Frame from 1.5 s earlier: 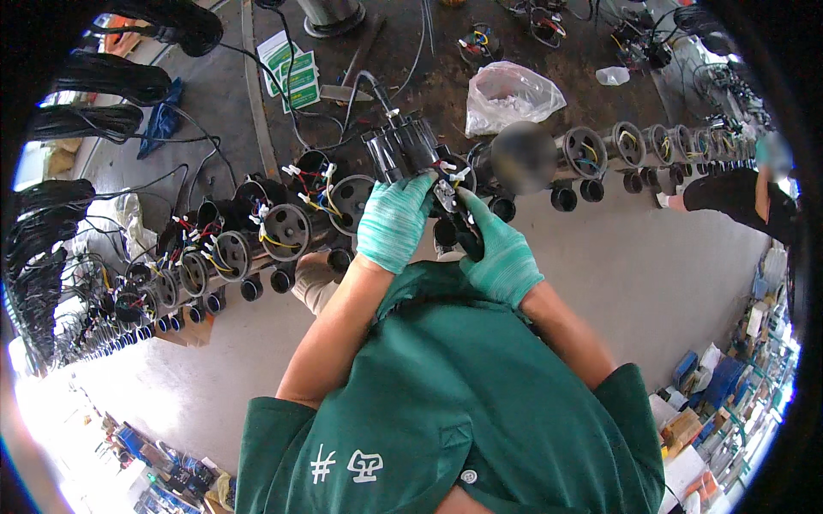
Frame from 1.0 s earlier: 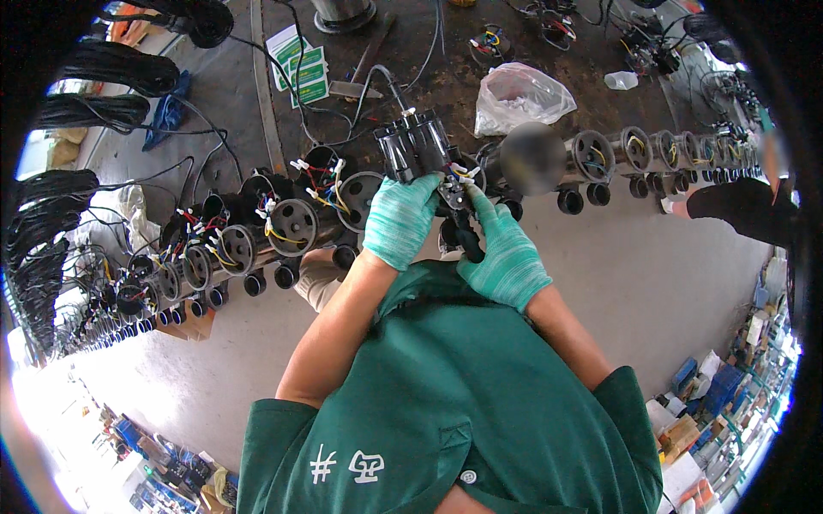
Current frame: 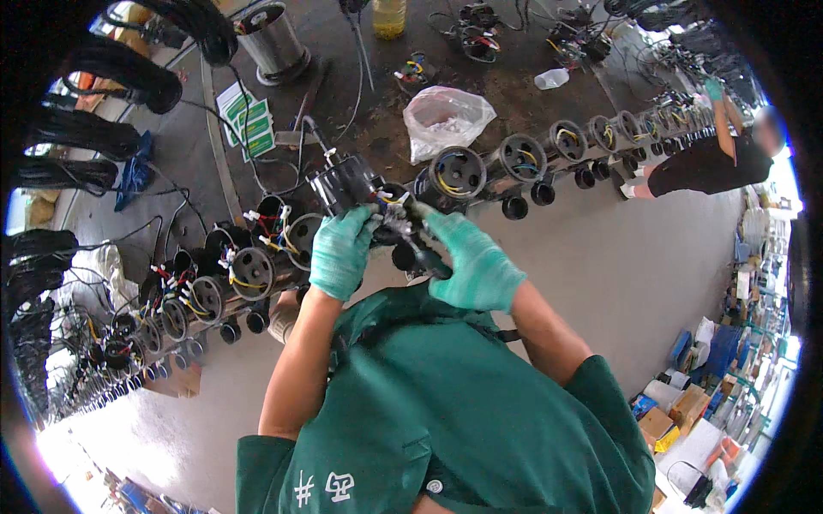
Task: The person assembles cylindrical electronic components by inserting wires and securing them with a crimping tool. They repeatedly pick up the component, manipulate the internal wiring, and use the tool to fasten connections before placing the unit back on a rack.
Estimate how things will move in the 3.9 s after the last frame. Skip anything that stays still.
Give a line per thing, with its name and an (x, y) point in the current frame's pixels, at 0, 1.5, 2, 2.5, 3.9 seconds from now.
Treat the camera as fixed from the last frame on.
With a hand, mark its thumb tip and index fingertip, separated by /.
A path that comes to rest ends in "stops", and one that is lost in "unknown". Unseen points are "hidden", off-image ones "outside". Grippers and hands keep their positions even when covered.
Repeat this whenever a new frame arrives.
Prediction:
black motor cap with wires and cable: (414, 75) (414, 75) (414, 75) (414, 75) (411, 177)
dark-handled crimping pliers: (418, 244) (608, 140) stops
left hand: (371, 223)/(375, 209) (317, 216)/(323, 194) (329, 209)/(332, 191) (337, 211)/(338, 194) (415, 212)/(359, 146)
right hand: (438, 277)/(429, 200) (411, 164)/(378, 145) (478, 88)/(471, 65) (529, 81)/(525, 76) (423, 203)/(419, 164)

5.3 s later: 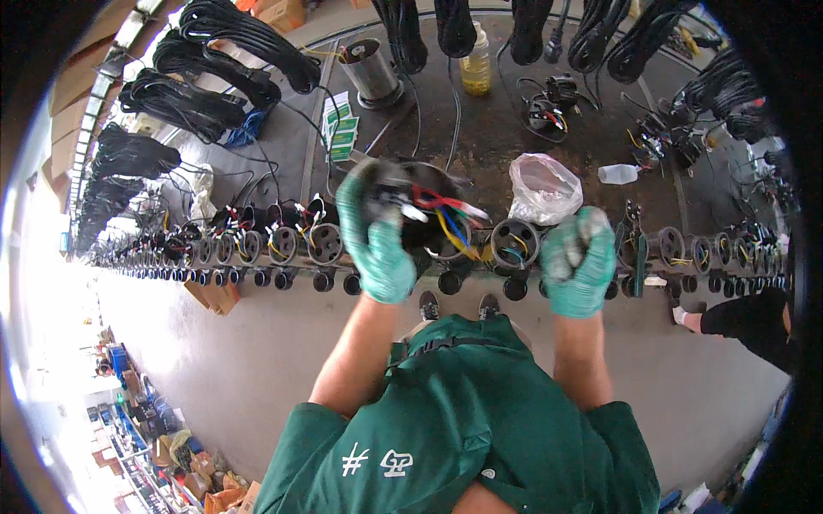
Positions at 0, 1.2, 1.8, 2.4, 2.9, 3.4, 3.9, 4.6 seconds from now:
black motor cap with wires and cable: (414, 206) (409, 197) (422, 177) (417, 201) (422, 176) (412, 190) (403, 182) (413, 193)
left hand: (396, 211)/(375, 164) (385, 180)/(393, 167) (396, 162)/(408, 157) (415, 193)/(422, 182) (416, 192)/(422, 187) (425, 204)/(437, 192) (426, 207)/(435, 198) (443, 223)/(451, 215)
right hand: (589, 215)/(576, 243) (443, 244)/(449, 236) (449, 190)/(456, 190) (418, 190)/(430, 187) (445, 192)/(448, 182) (441, 197)/(438, 191) (450, 231)/(457, 220) (469, 239)/(472, 232)

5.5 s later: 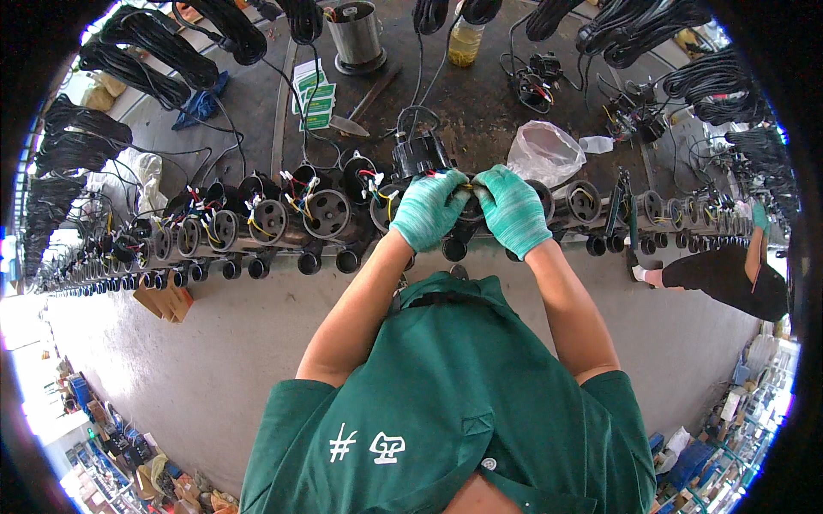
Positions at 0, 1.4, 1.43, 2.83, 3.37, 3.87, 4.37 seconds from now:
right hand: (479, 191)/(479, 181) (482, 198)/(475, 178) (481, 199)/(474, 179) (481, 197)/(474, 186) (487, 184)/(480, 175) (476, 188)/(477, 181) (542, 149)/(539, 148)

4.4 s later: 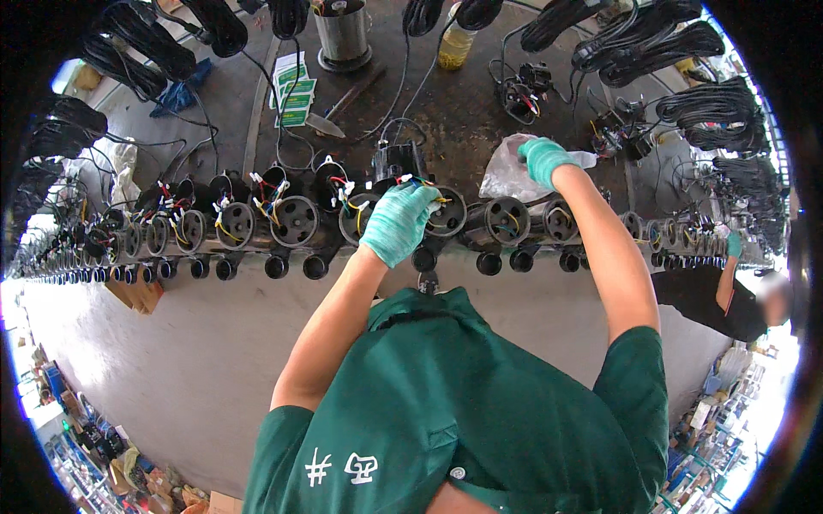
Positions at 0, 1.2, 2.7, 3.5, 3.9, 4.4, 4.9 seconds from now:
dark-handled crimping pliers: (596, 224) (596, 224) (596, 220) (459, 237) (452, 230) (449, 232) (454, 236)
right hand: (518, 159)/(515, 158) (482, 190)/(468, 177) (582, 227)/(610, 204) (462, 267)/(470, 221) (453, 259)/(462, 215) stops

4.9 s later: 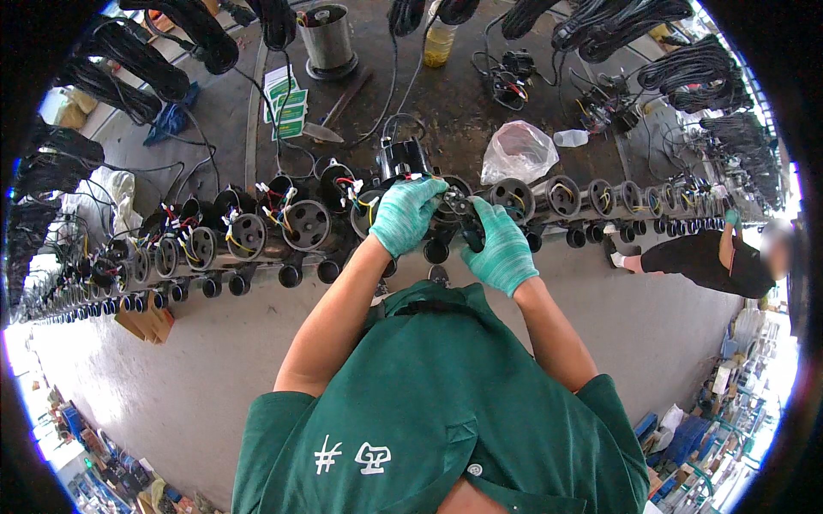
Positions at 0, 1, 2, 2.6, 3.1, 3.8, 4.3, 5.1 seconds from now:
black motor cap with wires and cable: (401, 159) (403, 162) (408, 162) (418, 155) (414, 156) (416, 155) (406, 151) (401, 151)
dark-handled crimping pliers: (468, 221) (554, 187) (562, 191) stops
small white wire connector: hidden (449, 194) (431, 179) (450, 205) hidden hidden hidden hidden
left hand: (434, 200)/(443, 186) (441, 197)/(444, 189) (442, 208)/(444, 202) (450, 205)/(446, 197) (442, 197)/(439, 189) (428, 186)/(435, 175) (417, 177)/(420, 168) (420, 176)/(422, 168)
right hand: (469, 247)/(477, 201) (532, 205)/(556, 165) (440, 189)/(447, 176) (443, 166)/(454, 163) (451, 177)/(452, 169) (448, 185)/(450, 174) (446, 197)/(448, 183) (447, 189)/(454, 185)

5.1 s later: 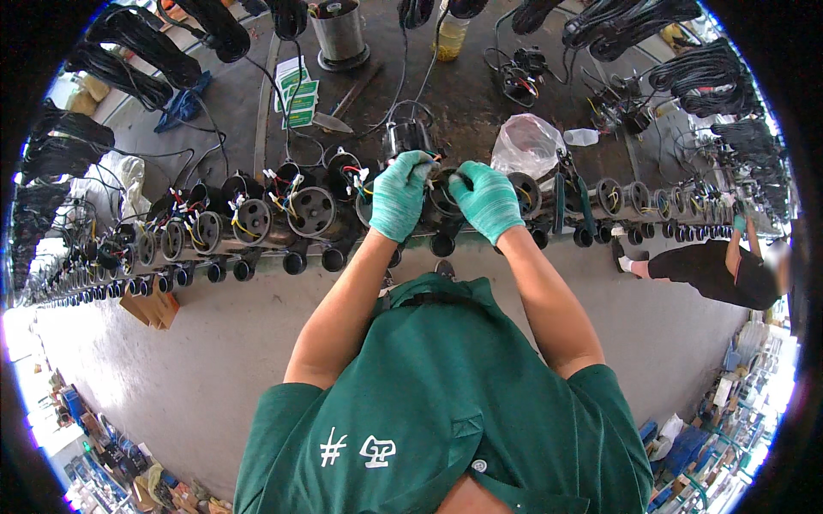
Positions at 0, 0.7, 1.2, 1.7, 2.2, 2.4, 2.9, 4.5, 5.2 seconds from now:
black motor cap with wires and cable: (408, 141) (414, 148) (415, 147) (415, 148) stops
left hand: (426, 167)/(428, 159) (443, 182)/(443, 173) (441, 180)/(442, 172) (443, 183)/(446, 172) (442, 184)/(446, 174) (440, 183)/(445, 173) (441, 184)/(446, 176) stops
right hand: (453, 181)/(460, 177) (465, 187)/(457, 178) (465, 181)/(463, 173) (458, 180)/(455, 185) (466, 186)/(459, 176) (459, 177)/(455, 183) (465, 188)/(456, 177) (502, 167)/(509, 163) (503, 168)/(506, 164)

